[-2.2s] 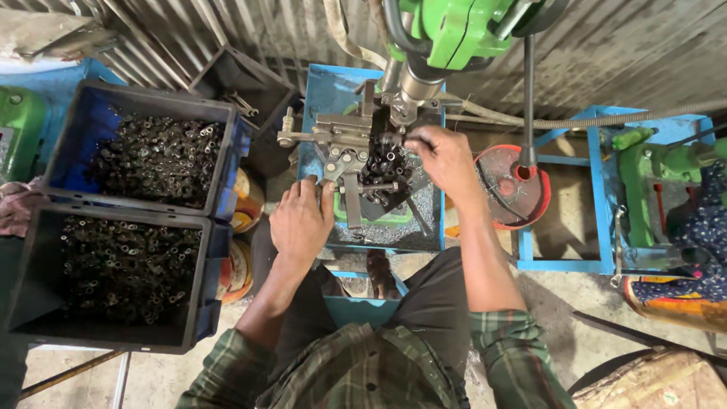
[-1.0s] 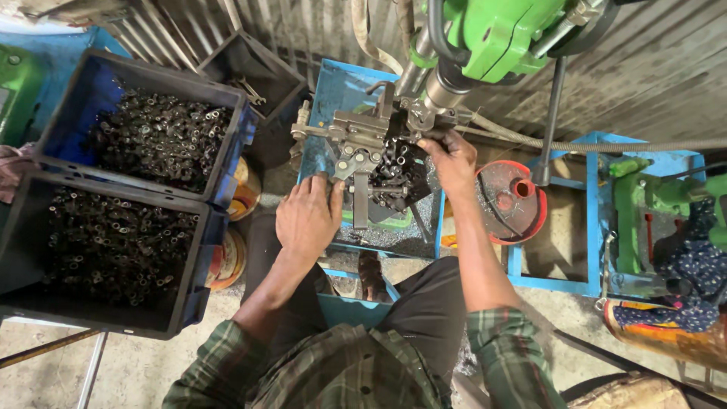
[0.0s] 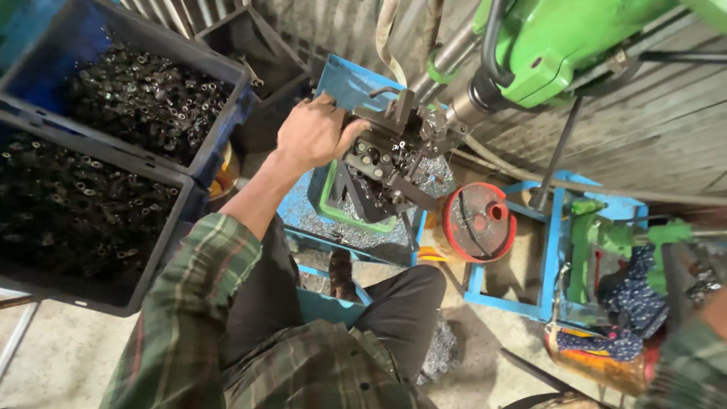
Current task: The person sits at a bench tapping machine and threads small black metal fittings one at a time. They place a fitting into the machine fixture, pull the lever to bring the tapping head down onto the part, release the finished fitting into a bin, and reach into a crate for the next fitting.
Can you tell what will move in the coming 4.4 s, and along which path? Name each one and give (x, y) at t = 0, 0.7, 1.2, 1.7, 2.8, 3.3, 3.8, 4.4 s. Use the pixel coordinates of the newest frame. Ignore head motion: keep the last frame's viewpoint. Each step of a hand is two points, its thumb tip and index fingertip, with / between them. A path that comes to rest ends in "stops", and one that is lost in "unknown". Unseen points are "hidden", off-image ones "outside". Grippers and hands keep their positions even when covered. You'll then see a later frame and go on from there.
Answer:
flat steel clamp lever: (338, 139) (341, 146) (343, 148) (343, 147) (337, 150) (323, 192) stops
black spoked feed lever: (563, 142) (566, 120) (566, 120) (560, 118) (569, 123) (564, 150) stops
left hand: (364, 126)/(339, 123) (371, 125)/(341, 121) (373, 124)/(340, 129) (374, 123)/(342, 130) (367, 122)/(340, 95) (292, 182)/(342, 196) (363, 219)/(392, 231) (194, 162)/(222, 159)
right hand: (654, 137)/(677, 133) (589, 106)/(556, 113) (591, 96)/(563, 94) (586, 86)/(561, 79) (597, 130)/(566, 103) (438, 148)/(439, 141) (440, 205)/(440, 199) (395, 215)/(404, 206)

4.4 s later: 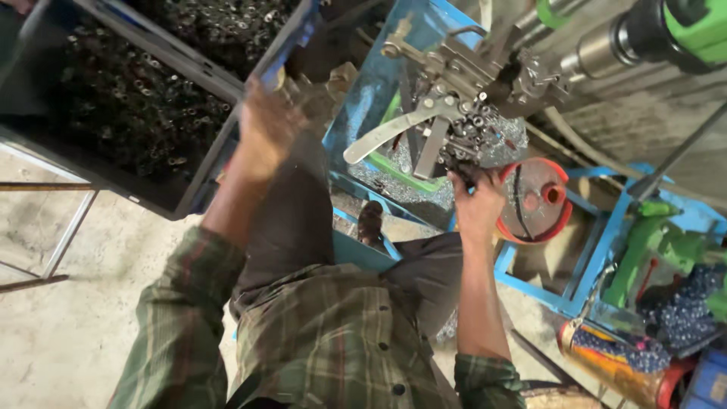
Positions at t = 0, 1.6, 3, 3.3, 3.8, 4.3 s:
flat steel clamp lever: (383, 134) (409, 80) (415, 81) stops
black spoked feed lever: (687, 145) (687, 145) (714, 93) (713, 95) (703, 94) (696, 96)
left hand: (253, 77)/(281, 79) (444, 62)/(404, 63) (455, 56)/(415, 58) stops

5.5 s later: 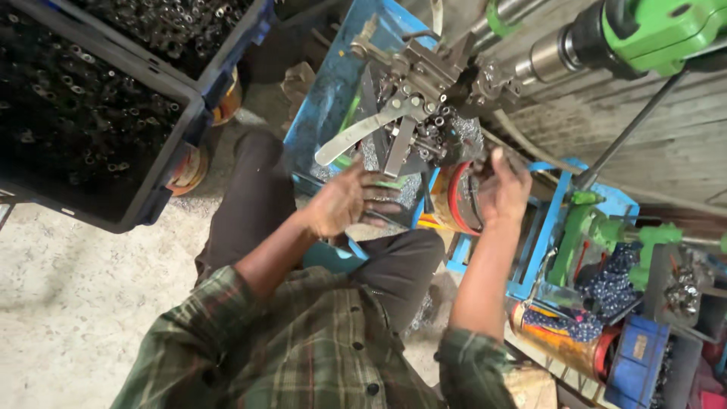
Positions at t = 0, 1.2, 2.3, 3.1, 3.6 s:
flat steel clamp lever: (353, 134) (367, 120) (375, 82) stops
black spoked feed lever: (630, 127) (630, 127) (630, 127) (631, 101) (631, 102)
left hand: (360, 155)/(395, 176) (378, 126)/(349, 84) (408, 64)/(374, 56) (415, 62)/(373, 56) (415, 63)/(378, 54)
right hand: (490, 153)/(491, 147) (472, 148)/(476, 137) outside (647, 93)/(608, 91) (645, 81)/(617, 77)

